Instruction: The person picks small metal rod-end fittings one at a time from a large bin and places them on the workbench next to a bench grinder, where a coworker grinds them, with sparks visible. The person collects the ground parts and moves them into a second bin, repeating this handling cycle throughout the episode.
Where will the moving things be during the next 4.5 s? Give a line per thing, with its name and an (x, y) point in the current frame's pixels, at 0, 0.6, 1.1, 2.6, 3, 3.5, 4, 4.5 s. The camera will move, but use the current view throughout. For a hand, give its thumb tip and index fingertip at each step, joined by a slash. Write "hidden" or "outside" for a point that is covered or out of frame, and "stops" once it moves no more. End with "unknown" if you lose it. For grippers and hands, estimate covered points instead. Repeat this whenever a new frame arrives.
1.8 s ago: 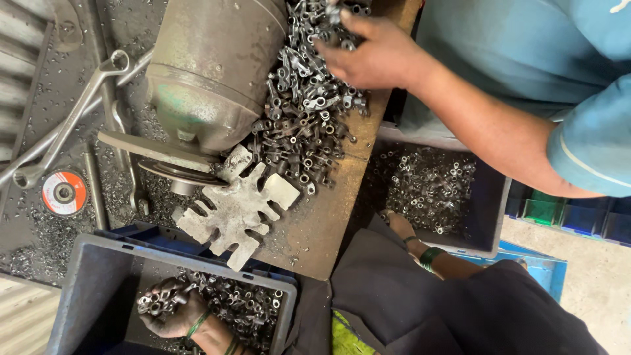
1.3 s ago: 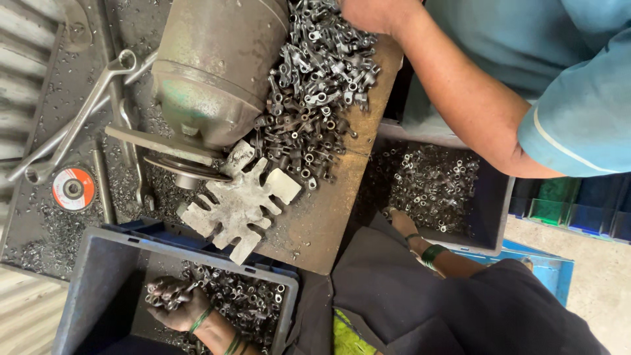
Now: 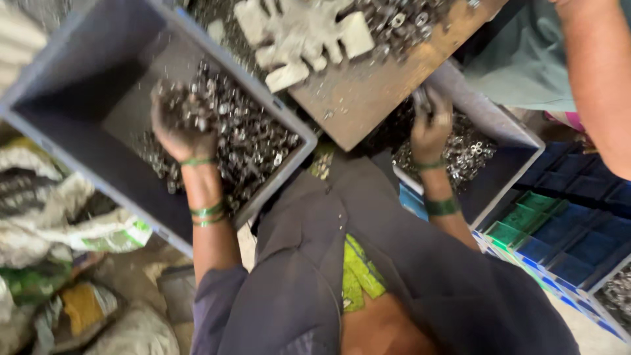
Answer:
handful of metal rod-end fittings: (187, 108) (227, 110) (233, 112) (230, 113) (230, 113) (233, 113) (263, 126) (238, 144)
short steel pin tool: (422, 102) hidden hidden hidden hidden (349, 19) (313, 62) (281, 102)
left hand: (152, 94)/(166, 89) (195, 85)/(206, 85) (201, 93)/(209, 88) (200, 91)/(209, 89) (200, 92)/(209, 88) (201, 92)/(214, 81) (230, 109)/(264, 111) (236, 134)/(239, 124)
right hand: (423, 104)/(428, 94) (340, 14)/(361, 16) (349, 2)/(371, 9) (332, 10)/(342, 4) unknown

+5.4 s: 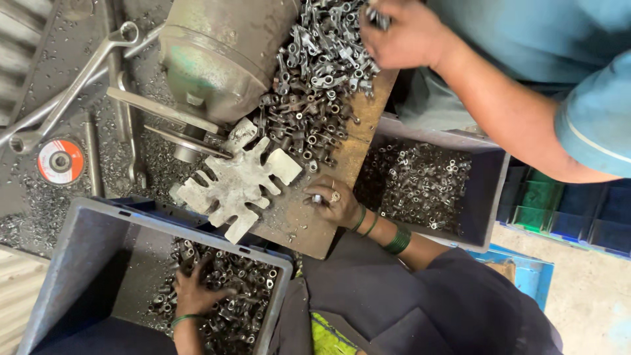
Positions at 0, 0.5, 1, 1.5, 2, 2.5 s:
handful of metal rod-end fittings: hidden hidden hidden hidden (196, 277) (176, 286)
short steel pin tool: (317, 199) (317, 195) (318, 194) (319, 193) (322, 191) (324, 185)
left hand: (235, 294)/(208, 255) (232, 273)/(192, 245) (231, 270)/(202, 256) (231, 272)/(199, 253) (217, 271)/(194, 265) (154, 290)/(158, 279)
right hand: (310, 201)/(308, 190) (304, 200)/(308, 187) (306, 198)/(309, 185) (305, 197)/(309, 185) (310, 194)/(313, 183) (309, 190)/(316, 175)

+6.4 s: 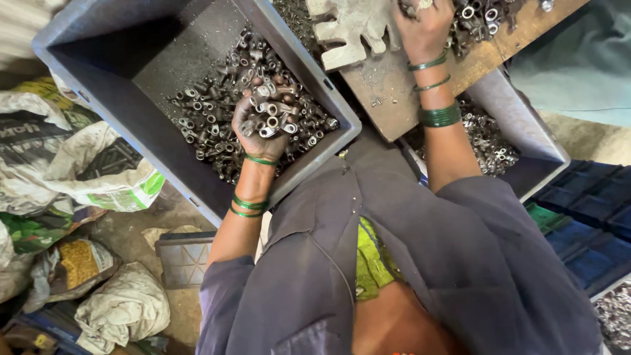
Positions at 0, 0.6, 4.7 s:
handful of metal rod-end fittings: (273, 108) (289, 106) (288, 114)
left hand: (247, 97)/(257, 84) (265, 86)/(281, 72) (268, 88)/(277, 82)
right hand: (394, 0)/(406, 3) (506, 92)/(515, 74) (404, 3)/(414, 3)

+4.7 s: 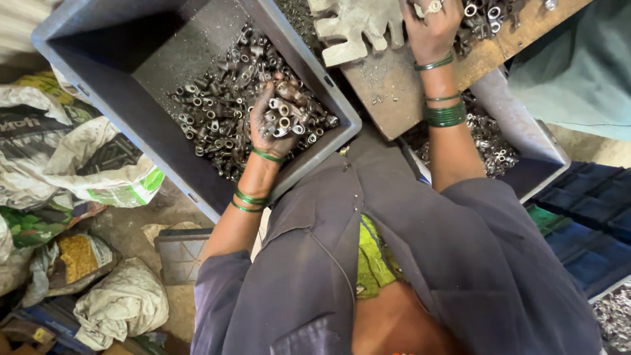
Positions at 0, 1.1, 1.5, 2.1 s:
left hand: (269, 85)/(278, 79) (264, 83)/(281, 81) (259, 82)/(286, 89) (277, 84)/(298, 94)

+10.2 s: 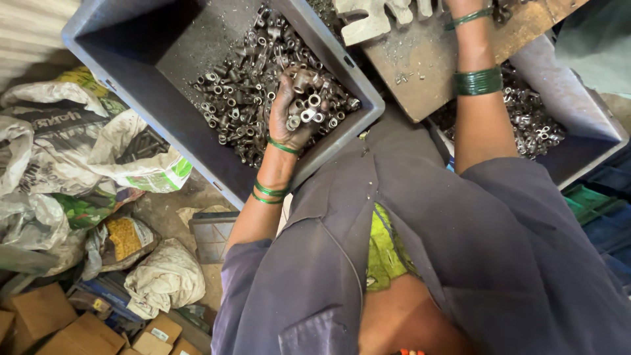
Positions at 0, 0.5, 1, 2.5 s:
handful of metal rod-end fittings: (310, 101) (310, 103) (287, 103) (303, 100)
left hand: (283, 79)/(299, 69) (282, 75)/(300, 70) (264, 70)/(288, 65) (296, 79)/(308, 61)

